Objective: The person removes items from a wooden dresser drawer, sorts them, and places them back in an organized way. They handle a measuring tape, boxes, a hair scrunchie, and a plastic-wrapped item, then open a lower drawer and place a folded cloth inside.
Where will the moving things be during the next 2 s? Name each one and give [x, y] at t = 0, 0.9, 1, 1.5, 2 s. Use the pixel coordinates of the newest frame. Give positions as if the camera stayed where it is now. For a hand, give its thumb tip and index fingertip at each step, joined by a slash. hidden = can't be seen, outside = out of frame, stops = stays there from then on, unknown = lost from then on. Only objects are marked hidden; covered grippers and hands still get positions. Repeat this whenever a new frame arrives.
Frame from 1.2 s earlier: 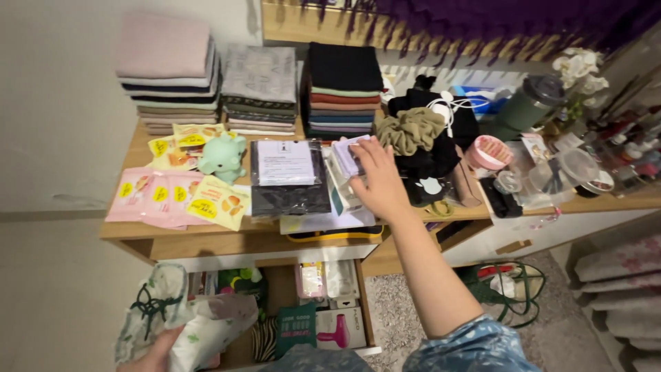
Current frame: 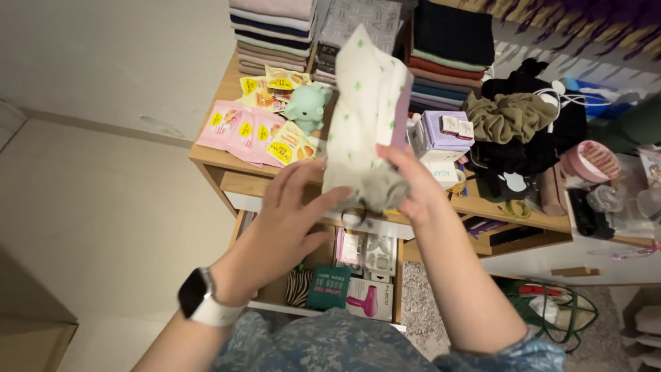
white drawstring pouch with green cactus print: [368, 122] [383, 127] [384, 128] [377, 144] [377, 144]
left hand: [327, 236]/[348, 194] [268, 276]/[277, 250] [263, 274]/[272, 249] [237, 250]/[249, 232] [185, 272]/[196, 252]
right hand: [375, 149]/[378, 143] [414, 157]/[404, 151] [418, 162]/[410, 157] [408, 233]/[398, 233] [340, 252]/[341, 252]

